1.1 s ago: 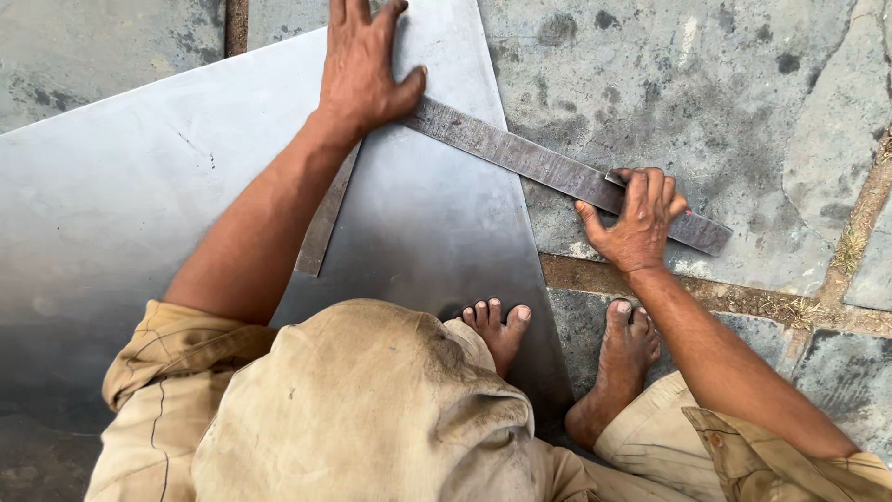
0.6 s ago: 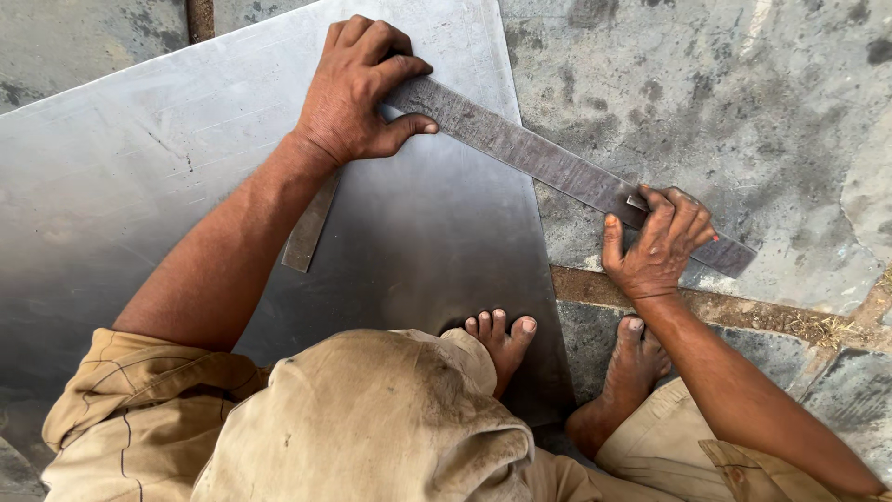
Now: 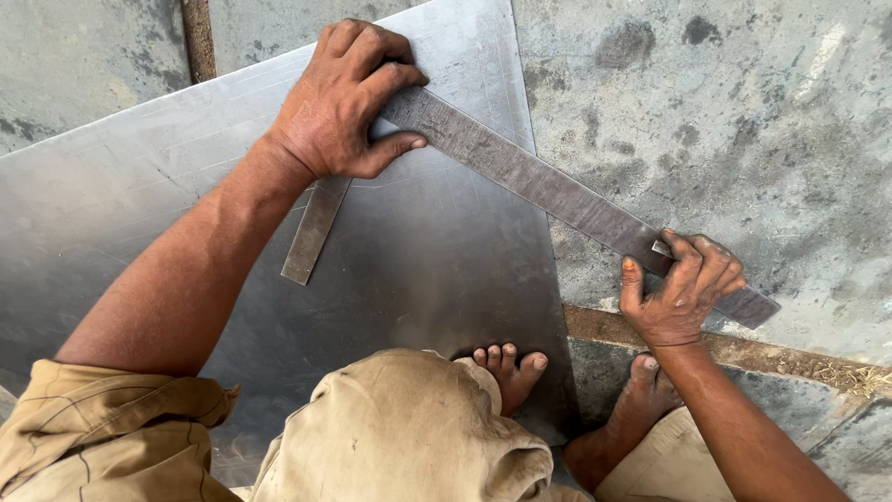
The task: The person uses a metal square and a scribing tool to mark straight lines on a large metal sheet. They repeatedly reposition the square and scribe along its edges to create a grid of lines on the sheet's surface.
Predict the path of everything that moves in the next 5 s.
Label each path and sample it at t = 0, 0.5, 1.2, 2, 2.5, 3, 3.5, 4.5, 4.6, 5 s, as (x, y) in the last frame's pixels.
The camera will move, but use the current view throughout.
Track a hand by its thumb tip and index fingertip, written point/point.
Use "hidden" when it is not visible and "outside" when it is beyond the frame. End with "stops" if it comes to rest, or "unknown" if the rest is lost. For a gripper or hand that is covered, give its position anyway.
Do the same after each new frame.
L-shaped metal square: (516, 170) (519, 175) (517, 183) (530, 178) (529, 180) (504, 197) (479, 200) (544, 191) (543, 193) (535, 192)
small metal scribing tool: (668, 251) (683, 267) (677, 270) (694, 270) (699, 272) (654, 278) (590, 268) (713, 281) (708, 280) (696, 278)
left hand: (423, 146)/(420, 81) (411, 140)/(417, 87) (395, 144)/(399, 96) (426, 153)/(425, 93) (426, 155)/(424, 96) (388, 161)/(393, 107) (338, 144)/(342, 96) (430, 161)/(440, 104) (426, 160)/(437, 103) (414, 153)/(421, 100)
right hand: (627, 259)/(671, 236) (645, 274)/(685, 256) (644, 279)/(680, 256) (662, 276)/(698, 258) (666, 279)/(703, 261) (626, 282)/(659, 263) (567, 275)/(599, 252) (680, 294)/(715, 274) (677, 292)/(713, 274) (665, 286)/(699, 272)

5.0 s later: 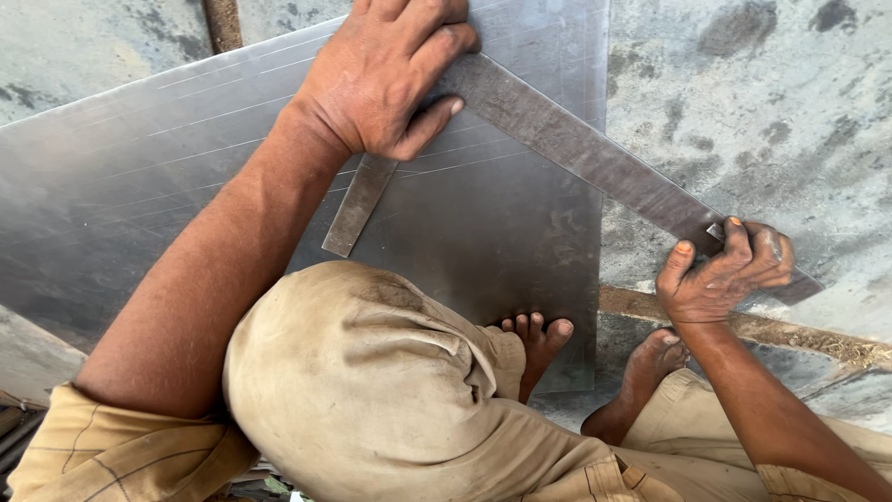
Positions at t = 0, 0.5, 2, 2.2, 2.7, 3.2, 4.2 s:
left hand: (445, 100)/(459, 41) (430, 102)/(439, 45) (462, 104)/(471, 41) (458, 103)/(468, 42) (442, 103)/(451, 43) (437, 105)/(441, 44) (450, 104)/(463, 42)

